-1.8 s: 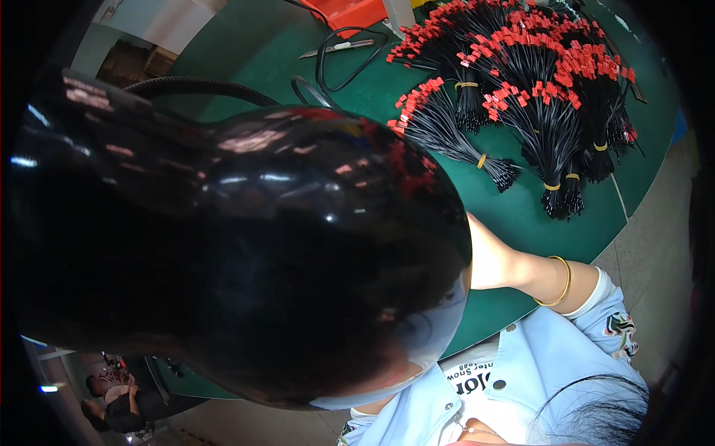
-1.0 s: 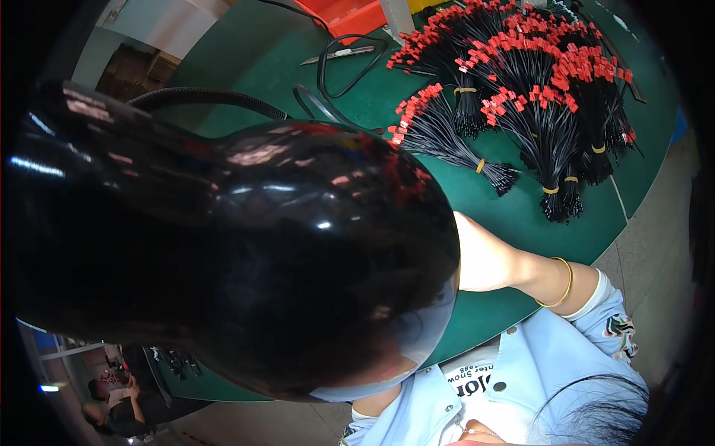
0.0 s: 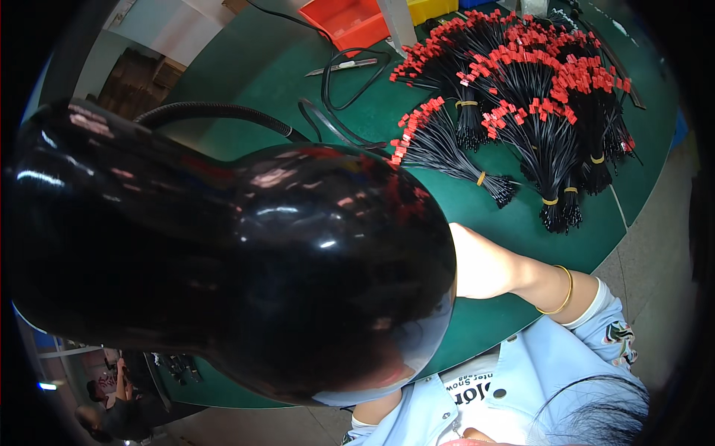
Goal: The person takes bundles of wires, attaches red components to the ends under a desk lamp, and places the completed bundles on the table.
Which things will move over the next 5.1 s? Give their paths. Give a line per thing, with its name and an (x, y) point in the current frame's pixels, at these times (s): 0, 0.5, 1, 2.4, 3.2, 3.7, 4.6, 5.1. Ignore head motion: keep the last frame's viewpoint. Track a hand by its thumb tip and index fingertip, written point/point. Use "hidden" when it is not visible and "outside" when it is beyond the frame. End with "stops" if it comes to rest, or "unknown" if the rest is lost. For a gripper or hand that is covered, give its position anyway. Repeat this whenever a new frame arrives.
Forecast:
left hand: (395, 300)/(377, 284) (391, 302)/(371, 279) (405, 297)/(381, 277) (401, 302)/(388, 288) (393, 300)/(384, 297) (406, 303)/(402, 302) (396, 303)/(403, 304) (406, 304)/(404, 293)
right hand: (418, 299)/(392, 272) (414, 290)/(407, 265) (417, 293)/(410, 265) (419, 299)/(403, 263) (426, 295)/(402, 269) (426, 296)/(402, 268) (429, 293)/(415, 266) (418, 285)/(405, 266)

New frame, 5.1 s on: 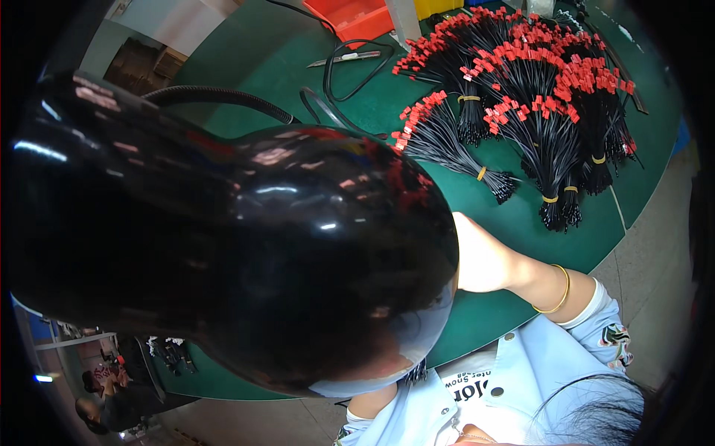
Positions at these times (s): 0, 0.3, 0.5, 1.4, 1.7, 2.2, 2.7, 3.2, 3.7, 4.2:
black wire bundle with red connectors: (417, 370) (393, 380) (373, 387) (429, 345) (443, 335) (432, 334) (446, 323) (422, 353) (396, 381) (385, 392)
left hand: (402, 297)/(401, 287) (441, 325)/(385, 252) (376, 327)/(355, 262) (391, 289)/(422, 313) (402, 291)/(444, 306) (410, 299)/(429, 275) (360, 296)/(380, 275) (394, 291)/(373, 259) (387, 296)/(398, 283) (370, 295)/(392, 288)
right hand: (415, 278)/(402, 259) (435, 184)/(425, 187) (408, 222)/(402, 226) (402, 278)/(392, 305) (412, 231)/(390, 266) (405, 256)/(388, 268) (411, 263)/(400, 261) (410, 287)/(393, 251) (410, 286)/(399, 249) (407, 285)/(392, 268)

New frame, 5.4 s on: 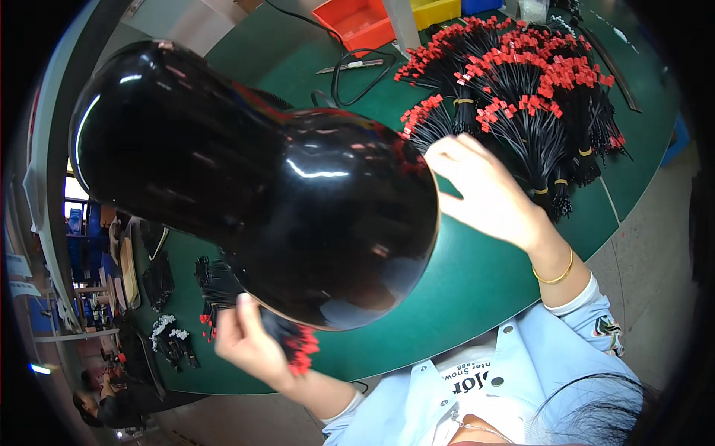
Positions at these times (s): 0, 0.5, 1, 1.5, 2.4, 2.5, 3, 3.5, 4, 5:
black wire bundle with red connectors: (268, 323) (224, 317) stops
black wire bundle with red connectors: (430, 126) (416, 131) (398, 292) hidden hidden hidden hidden hidden hidden hidden
left hand: (252, 298)/(241, 287) (368, 279)/(354, 246) (372, 257)/(357, 239) (396, 280)/(378, 249) (391, 281)/(401, 261) (381, 278)/(383, 256) (379, 279)/(366, 258) (392, 282)/(382, 258) (388, 283)/(376, 260) (384, 283)/(366, 258)
right hand: (435, 195)/(434, 171) (447, 171)/(439, 151) (413, 247)/(428, 232) (403, 255)/(388, 231) (407, 264)/(398, 234) (406, 266)/(396, 236) (412, 258)/(399, 235) (413, 258)/(399, 235) (410, 258)/(392, 230) (419, 262)/(401, 231)

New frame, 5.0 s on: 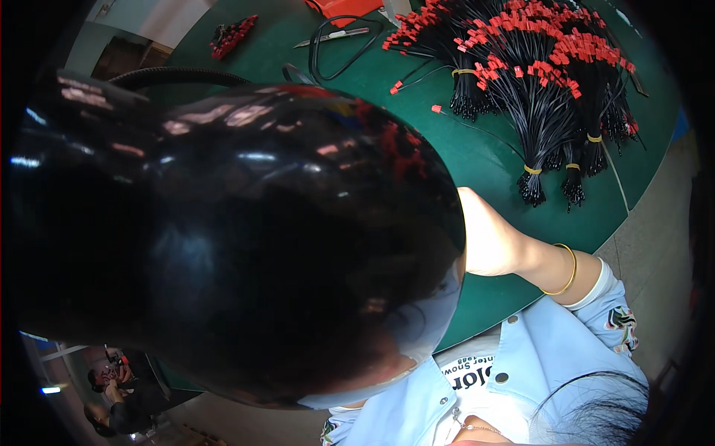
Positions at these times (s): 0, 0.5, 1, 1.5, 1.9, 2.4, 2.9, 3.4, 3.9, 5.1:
left hand: (380, 280)/(358, 253) (385, 278)/(363, 252) (378, 275)/(361, 247) (392, 279)/(373, 244) (388, 275)/(363, 245) (397, 281)/(367, 246) (400, 280)/(373, 253) (390, 281)/(368, 254) (400, 285)/(376, 255) (396, 288)/(385, 272)
right hand: (422, 268)/(400, 231) (416, 263)/(390, 234) (399, 256)/(386, 243) (400, 258)/(388, 245) (405, 251)/(400, 236) (407, 270)/(406, 238) (406, 268)/(392, 239) (423, 250)/(404, 222) (417, 268)/(410, 233) (418, 286)/(397, 250)

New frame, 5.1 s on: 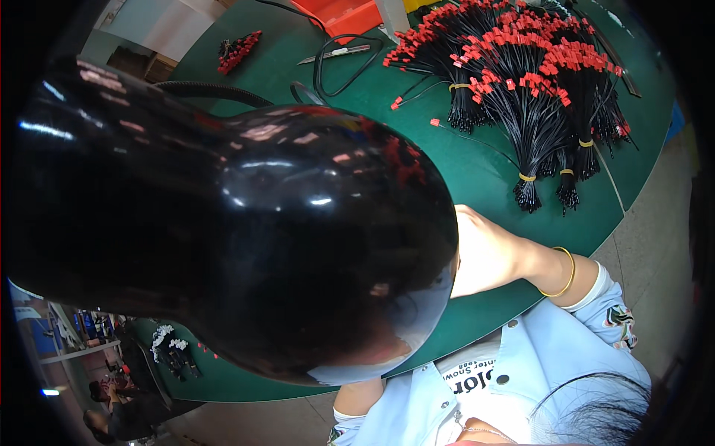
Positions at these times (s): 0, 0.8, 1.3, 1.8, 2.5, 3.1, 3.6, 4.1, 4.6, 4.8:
black wire bundle with red connectors: hidden (398, 366) (397, 365) (407, 358) (420, 348) (460, 321) (433, 308) (426, 333) (414, 351) (410, 357)
left hand: (400, 293)/(389, 278) (395, 286)/(396, 275) (399, 284)/(402, 282) (357, 317)/(334, 277) (434, 279)/(462, 283) (439, 289)/(454, 286) (406, 280)/(420, 253) (401, 284)/(397, 255) (396, 284)/(381, 252) (400, 278)/(374, 255)
right hand: (421, 288)/(401, 255) (429, 276)/(396, 247) (431, 274)/(398, 253) (432, 180)/(414, 188) (435, 235)/(418, 260) (413, 239)/(404, 273) (418, 212)/(386, 242) (409, 261)/(415, 248) (415, 256)/(396, 238) (412, 277)/(392, 210)

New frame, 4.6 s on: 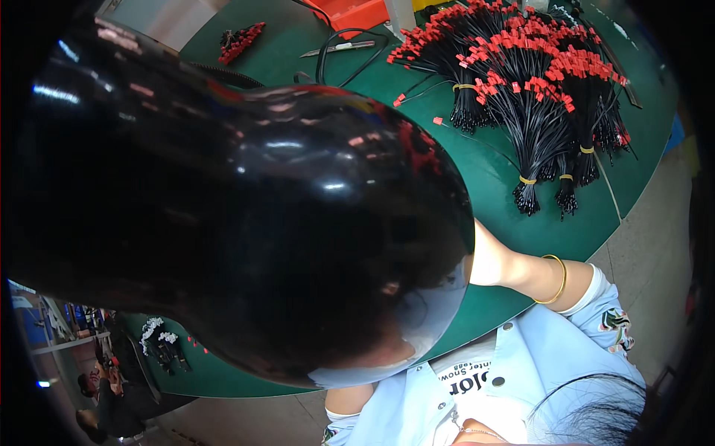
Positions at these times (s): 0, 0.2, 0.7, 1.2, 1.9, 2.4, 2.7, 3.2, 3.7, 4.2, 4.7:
black wire bundle with red connectors: (410, 356) (405, 363) (392, 380) (390, 385) (392, 374) (397, 371) (399, 360) (219, 310) (213, 298) (212, 322) (212, 322)
black wire bundle with red connectors: (584, 115) (584, 115) (584, 115) (584, 115) (584, 115) (584, 115) (584, 115) (584, 115) (584, 115) (611, 94) (400, 306)
left hand: (390, 285)/(374, 251) (393, 279)/(367, 255) (399, 294)/(417, 286) (359, 287)/(395, 259) (394, 292)/(422, 282) (408, 297)/(431, 291) (428, 312)/(421, 308) (244, 313)/(200, 298) (229, 308)/(203, 302) (272, 285)/(264, 272) (384, 267)/(389, 235)
right hand: (410, 257)/(391, 238) (407, 279)/(388, 208) (402, 280)/(403, 269) (407, 278)/(393, 266) (410, 261)/(379, 240) (405, 269)/(386, 258) (409, 246)/(389, 222) (424, 223)/(403, 185) (532, 198)/(526, 187) (618, 146)/(615, 134) (428, 327)/(419, 300)

